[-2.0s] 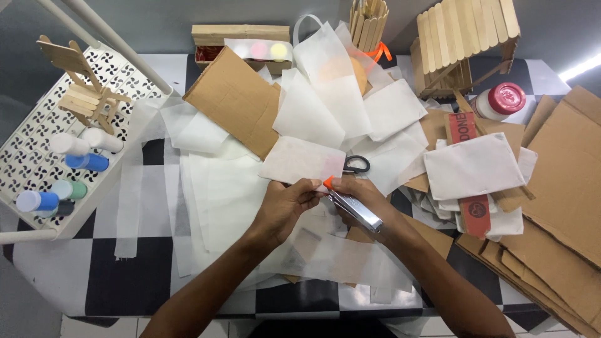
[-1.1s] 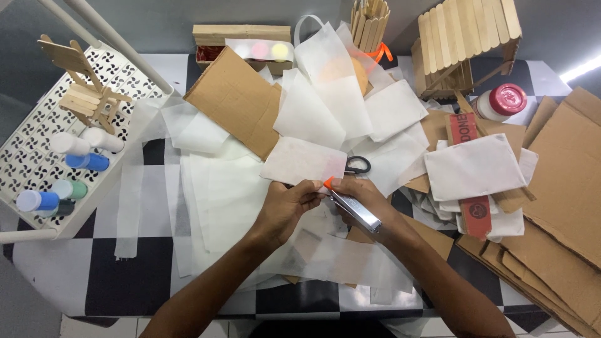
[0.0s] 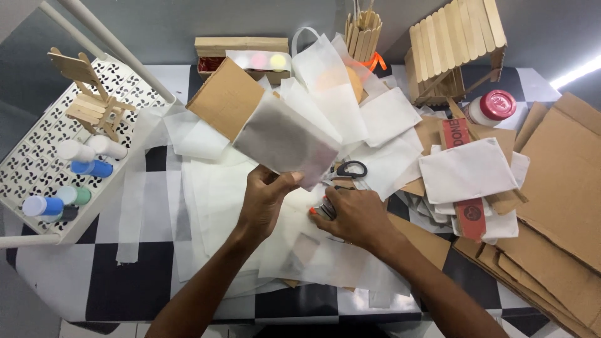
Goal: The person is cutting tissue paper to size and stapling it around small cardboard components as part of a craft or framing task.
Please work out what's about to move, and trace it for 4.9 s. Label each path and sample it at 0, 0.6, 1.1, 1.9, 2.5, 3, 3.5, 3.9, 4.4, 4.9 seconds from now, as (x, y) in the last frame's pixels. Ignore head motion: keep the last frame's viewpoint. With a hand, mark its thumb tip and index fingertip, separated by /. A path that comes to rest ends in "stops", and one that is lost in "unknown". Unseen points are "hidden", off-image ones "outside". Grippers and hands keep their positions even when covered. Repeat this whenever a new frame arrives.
tissue-wrapped cardboard rectangle: (286, 141) (307, 146) (324, 141) (326, 141) (328, 143) (335, 146) (330, 139) (321, 142) (325, 149) (316, 150)
metal stapler with orange tips: (325, 211) (335, 220) stops
left hand: (305, 174)/(299, 155) (310, 178)/(311, 158) (320, 182)/(321, 174) (314, 176)/(320, 175) (309, 178)/(317, 174) (313, 182)/(319, 172) (322, 181)/(322, 172) (325, 186)/(322, 178) (322, 190)/(324, 179) (327, 193)/(320, 187)
right hand: (316, 217)/(330, 201) (341, 182)/(336, 181) (333, 189)/(331, 185) (334, 187)/(332, 184) (331, 187)/(326, 185) (334, 188)/(331, 187) (334, 186)/(332, 191) (334, 188)/(331, 190) (336, 188)/(333, 184) (331, 190)/(330, 191)

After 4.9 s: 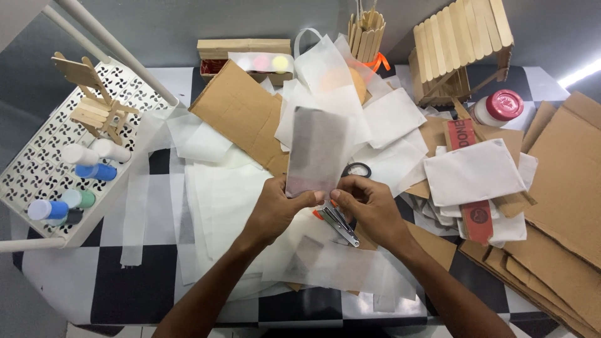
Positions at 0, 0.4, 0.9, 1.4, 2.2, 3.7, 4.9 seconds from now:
tissue-wrapped cardboard rectangle: (317, 153) (315, 154) (308, 150) (301, 147) (310, 155) (317, 163) (322, 166)
metal stapler with orange tips: (338, 223) (338, 223) (338, 223) (337, 217) (347, 217) stops
left hand: (330, 196)/(323, 190) (327, 196)/(322, 190) (322, 190)/(318, 183) (313, 184)/(310, 177) (321, 191)/(315, 187) (321, 195)/(319, 192) (322, 198)/(321, 196)
right hand: (333, 193)/(332, 194) (334, 193)/(332, 197) (331, 189)/(331, 196) (323, 223)/(325, 199) (328, 194)/(320, 201) (328, 192)/(331, 208) (326, 192)/(331, 213)

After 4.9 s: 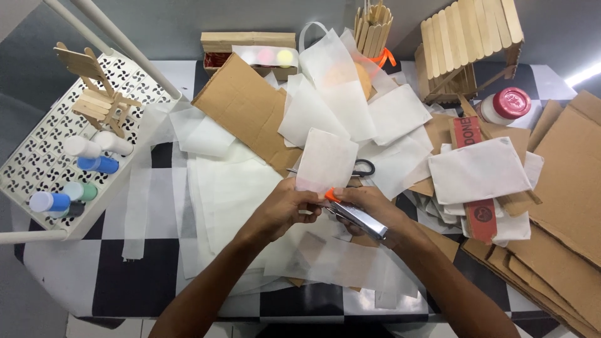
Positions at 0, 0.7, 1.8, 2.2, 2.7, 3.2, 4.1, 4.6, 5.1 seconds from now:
tissue-wrapped cardboard rectangle: (327, 162) (323, 155) (345, 146) (343, 144) (346, 147) (349, 150) (339, 148) (342, 153) (343, 159)
metal stapler with orange tips: (356, 215) (359, 211) (336, 232) stops
left hand: (326, 194)/(325, 192) (321, 186)/(320, 186) (330, 187)/(328, 183) (319, 174)/(321, 181) (325, 181)/(328, 169) (330, 186)/(331, 175) (321, 179)/(323, 172) (334, 184)/(328, 169) (329, 182)/(321, 166)
right hand: (331, 188)/(335, 209) (335, 187)/(335, 204) (347, 180)/(349, 180) (348, 184)/(352, 174) (343, 183)/(340, 178) (344, 181)/(343, 179) (351, 176)/(347, 174) (348, 180)/(348, 177) (341, 185)/(340, 174)

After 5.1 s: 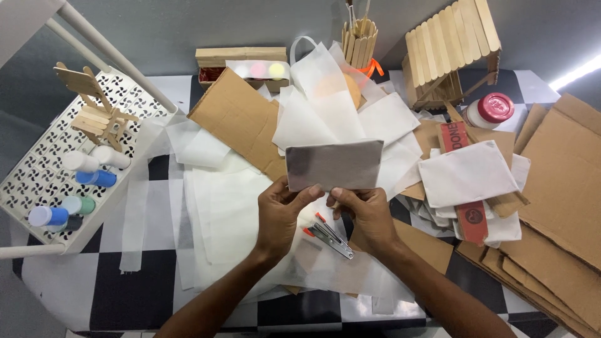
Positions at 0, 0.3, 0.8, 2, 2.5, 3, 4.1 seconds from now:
tissue-wrapped cardboard rectangle: (334, 166) (304, 151) (292, 160) (312, 156) (314, 159) (305, 160) (298, 159)
left hand: (321, 189)/(313, 173) (283, 169)/(278, 156) (302, 176)/(303, 169) (307, 179)/(302, 169) (304, 180)/(302, 173) (305, 178)/(300, 170) (305, 184)/(294, 165)
right hand: (335, 192)/(333, 181) (347, 179)/(345, 165) (328, 196)/(338, 176) (323, 200)/(324, 203) (322, 205)/(326, 213) (328, 203)/(322, 205) (328, 200)/(324, 194)

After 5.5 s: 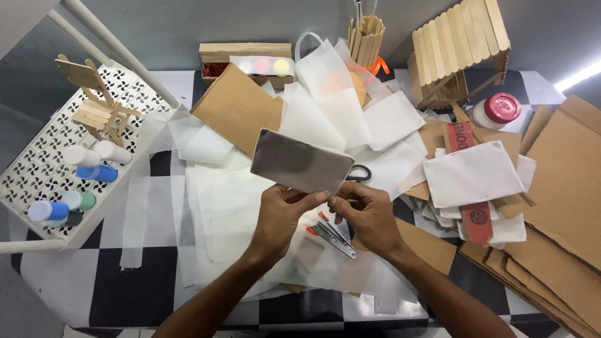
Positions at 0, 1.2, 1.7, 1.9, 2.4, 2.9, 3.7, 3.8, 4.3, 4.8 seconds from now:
tissue-wrapped cardboard rectangle: (302, 162) (294, 170) (296, 176) (296, 177) (297, 171) (273, 161) (287, 170) (288, 170) (292, 172) (297, 178)
metal stapler with orange tips: (332, 236) (332, 236) (332, 236) (332, 236) (332, 236) (321, 227) (349, 217) stops
left hand: (334, 193)/(320, 174) (329, 189)/(319, 166) (338, 188)/(326, 168) (335, 189)/(322, 170) (335, 191)/(323, 173) (311, 180)/(301, 166) (326, 191)/(316, 178) (326, 191)/(315, 179) (324, 193)/(318, 186) (322, 197)/(316, 191)
right hand: (332, 199)/(330, 192) (333, 195)/(336, 188) (332, 195)/(334, 183) (332, 195)/(335, 183) (335, 198)/(351, 177) (310, 234)/(323, 218) (330, 192)/(319, 197) (333, 192)/(322, 199) (331, 188)/(325, 198) (329, 189)/(328, 204)

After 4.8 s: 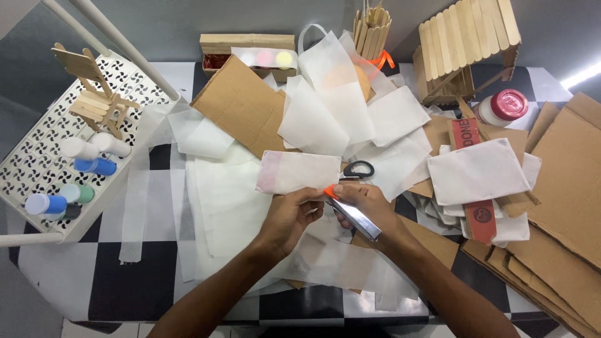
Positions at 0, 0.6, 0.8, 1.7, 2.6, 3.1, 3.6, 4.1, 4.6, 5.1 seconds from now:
tissue-wrapped cardboard rectangle: (300, 174) (303, 180) (303, 180) (303, 179) (305, 180) (305, 180) (313, 175) (282, 154) (279, 152) (275, 152)
metal stapler with orange tips: (352, 212) (357, 209) (357, 210) (357, 211) (358, 211) (357, 212) (362, 220) (340, 230) (326, 219) (337, 214)
left hand: (325, 194)/(319, 187) (327, 200)/(322, 194) (327, 200)/(322, 195) (330, 200)/(324, 195) (332, 201)/(325, 196) (332, 201)/(325, 195) (331, 189)/(324, 187) (307, 164)/(298, 145) (300, 161)/(293, 150) (295, 160)/(290, 156)
right hand: (332, 186)/(330, 200) (333, 177)/(336, 198) (332, 177)/(337, 196) (333, 182)/(339, 200) (333, 186)/(346, 208) (334, 185)/(346, 205) (337, 193)/(347, 205) (320, 223)/(334, 214) (317, 226)/(329, 206) (326, 226)/(326, 196)

